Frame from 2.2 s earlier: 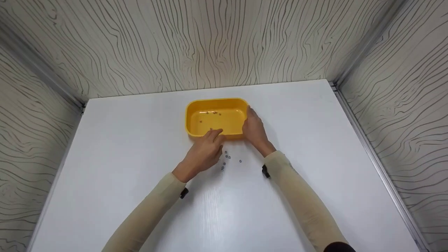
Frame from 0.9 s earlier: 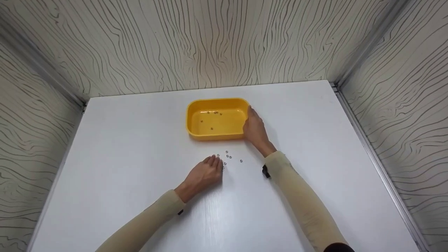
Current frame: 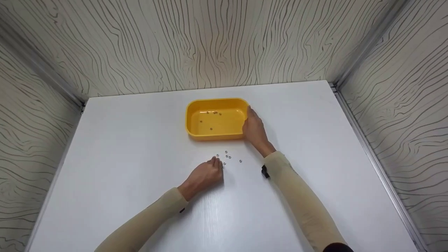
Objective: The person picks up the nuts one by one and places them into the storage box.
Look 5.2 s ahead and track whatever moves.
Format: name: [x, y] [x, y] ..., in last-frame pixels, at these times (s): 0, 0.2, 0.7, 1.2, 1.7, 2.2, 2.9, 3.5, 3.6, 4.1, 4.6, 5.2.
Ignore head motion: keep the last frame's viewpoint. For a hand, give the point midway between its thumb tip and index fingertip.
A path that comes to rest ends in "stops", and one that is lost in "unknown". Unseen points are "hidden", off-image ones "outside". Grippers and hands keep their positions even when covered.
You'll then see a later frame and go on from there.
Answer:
small metal nut: hidden hidden hidden hidden hidden hidden hidden hidden [212, 114] [217, 114] [222, 115] [222, 115]
left hand: [223, 168] [223, 169] [224, 167] [224, 163] [225, 157] [229, 150] [227, 135] [219, 120] [217, 118] [213, 118] stops

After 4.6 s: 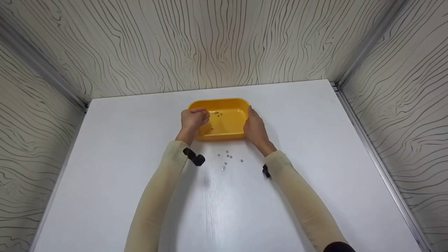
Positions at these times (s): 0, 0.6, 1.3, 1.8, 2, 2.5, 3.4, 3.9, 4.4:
left hand: [212, 117] [213, 117] [225, 135] [228, 151] [227, 155] [226, 161] stops

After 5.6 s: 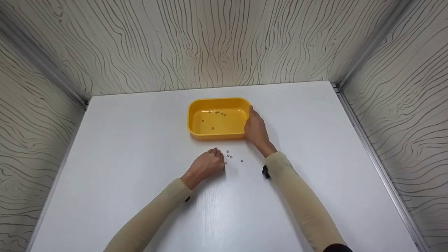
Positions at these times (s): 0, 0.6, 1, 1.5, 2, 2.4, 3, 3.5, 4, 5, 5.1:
left hand: [224, 162] [224, 156] [225, 153] [226, 150] [230, 145] [232, 138] [229, 126] [220, 120] [217, 119] [223, 131] [225, 137]

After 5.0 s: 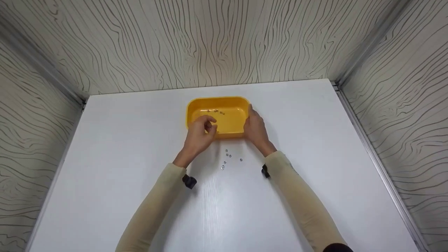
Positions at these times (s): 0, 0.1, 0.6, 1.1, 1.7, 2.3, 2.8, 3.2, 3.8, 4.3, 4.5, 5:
small metal nut: [223, 168] [223, 168] [223, 168] hidden hidden hidden hidden hidden hidden [214, 117] [213, 116] [210, 114]
left hand: [222, 131] [224, 136] [229, 160] [226, 176] [226, 177] [228, 172] [227, 166] [224, 159] [225, 138] [220, 122] [218, 121] [214, 118]

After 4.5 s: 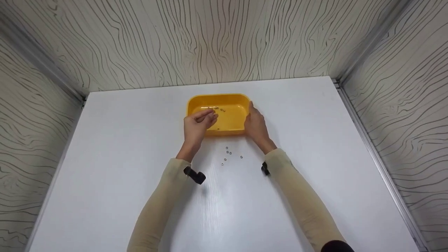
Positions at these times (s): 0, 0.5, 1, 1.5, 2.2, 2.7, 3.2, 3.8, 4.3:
left hand: [219, 118] [215, 115] [211, 113] [207, 115] [218, 120] [228, 149] [228, 168] stops

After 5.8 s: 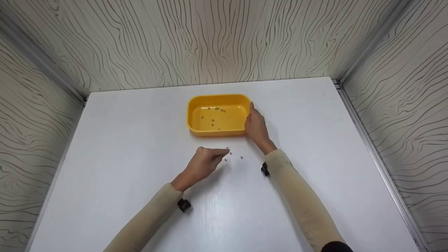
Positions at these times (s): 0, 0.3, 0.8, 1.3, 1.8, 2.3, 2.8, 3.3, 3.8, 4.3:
small metal nut: hidden [226, 139] [219, 120] [212, 115] hidden hidden hidden hidden hidden hidden
left hand: [233, 160] [231, 143] [225, 126] [217, 120] [216, 120] [215, 119] [209, 117] [197, 117] [201, 114] [197, 117]
right hand: [255, 114] [255, 114] [255, 114] [255, 114] [255, 114] [255, 113] [255, 113] [255, 113] [258, 121] [248, 146]

